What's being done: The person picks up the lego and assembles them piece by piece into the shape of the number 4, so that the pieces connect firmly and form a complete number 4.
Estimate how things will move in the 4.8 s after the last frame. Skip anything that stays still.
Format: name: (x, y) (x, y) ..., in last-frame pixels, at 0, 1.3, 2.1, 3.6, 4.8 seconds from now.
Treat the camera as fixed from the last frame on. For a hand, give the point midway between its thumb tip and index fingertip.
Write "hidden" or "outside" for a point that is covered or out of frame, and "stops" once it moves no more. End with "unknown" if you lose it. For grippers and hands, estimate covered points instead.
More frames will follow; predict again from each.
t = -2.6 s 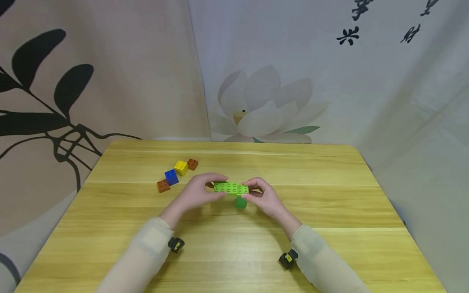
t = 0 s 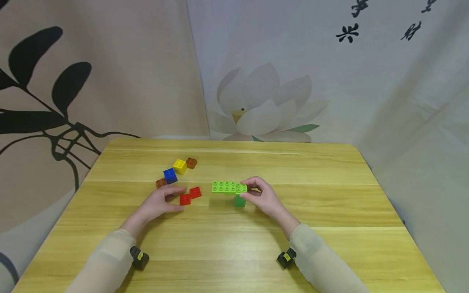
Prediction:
red lego piece: (185, 199) (189, 195) (215, 194) stops
left hand: (181, 198) (185, 196) (209, 193) (216, 187) (201, 187)

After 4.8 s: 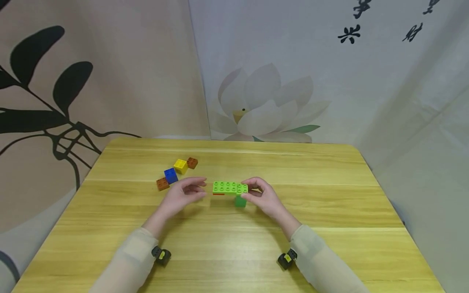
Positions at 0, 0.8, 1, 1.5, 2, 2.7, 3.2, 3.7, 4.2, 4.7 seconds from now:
green lego assembly (lime plate on green column): (235, 191) (236, 192) (236, 192) (222, 207) (222, 207) (215, 211) (214, 211) (224, 205) stops
red lego piece: (218, 195) (219, 194) (219, 194) (222, 188) (222, 188) (223, 191) (212, 190) (217, 186) stops
left hand: (201, 187) (194, 186) (193, 186) (192, 185) (188, 184) (193, 188) stops
right hand: (238, 189) (238, 189) (238, 189) (238, 193) (228, 199) (213, 215) (218, 213) (230, 203) (226, 203) (225, 200)

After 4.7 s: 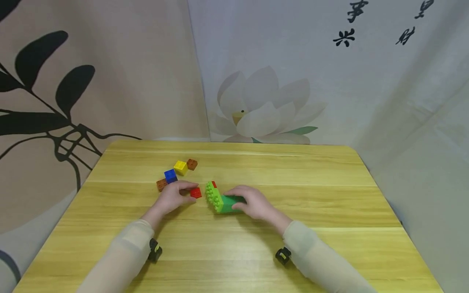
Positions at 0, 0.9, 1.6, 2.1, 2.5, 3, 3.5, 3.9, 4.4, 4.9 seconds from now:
green lego assembly (lime plate on green column): (221, 202) (237, 192) (237, 192) (242, 199) (242, 201) stops
red lego piece: (196, 193) (196, 192) (205, 184) (237, 189) (243, 191) (244, 192) stops
left hand: (192, 191) (193, 192) (203, 184) (234, 189) (239, 191) (241, 191) (241, 192) stops
right hand: (224, 200) (238, 194) (239, 195) (239, 195) stops

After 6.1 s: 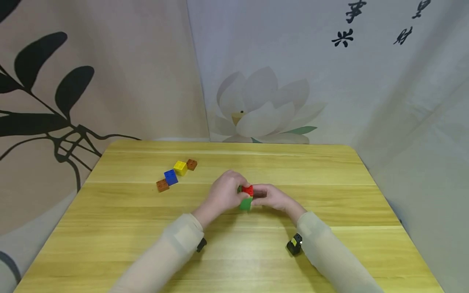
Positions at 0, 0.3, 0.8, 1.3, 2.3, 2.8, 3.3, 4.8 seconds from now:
green lego assembly (lime plate on green column): (245, 202) (246, 201) (244, 200) (242, 195) (238, 192) stops
blue lego brick: (171, 177) (171, 177) (171, 177) (171, 177) (171, 177) (171, 177) (171, 175) (221, 172)
left hand: (245, 191) (245, 190) (245, 189) (236, 179) (171, 168) (168, 171) (169, 174) (218, 170)

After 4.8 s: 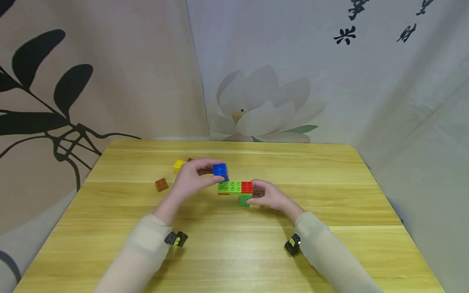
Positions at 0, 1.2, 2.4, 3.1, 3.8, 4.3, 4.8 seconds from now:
green lego assembly (lime plate on green column): (238, 192) (241, 196) (242, 197) stops
blue lego brick: (221, 172) (248, 178) stops
left hand: (218, 170) (247, 177) (246, 180) stops

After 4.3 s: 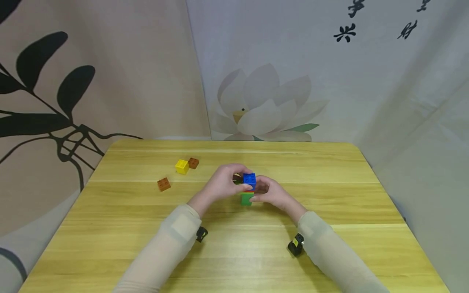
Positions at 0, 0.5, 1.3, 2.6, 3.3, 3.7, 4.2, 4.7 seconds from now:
green lego assembly (lime plate on green column): (246, 199) (246, 199) (247, 198) (239, 191) stops
left hand: (247, 181) (247, 181) (247, 181) (229, 165) (194, 160) (180, 159) stops

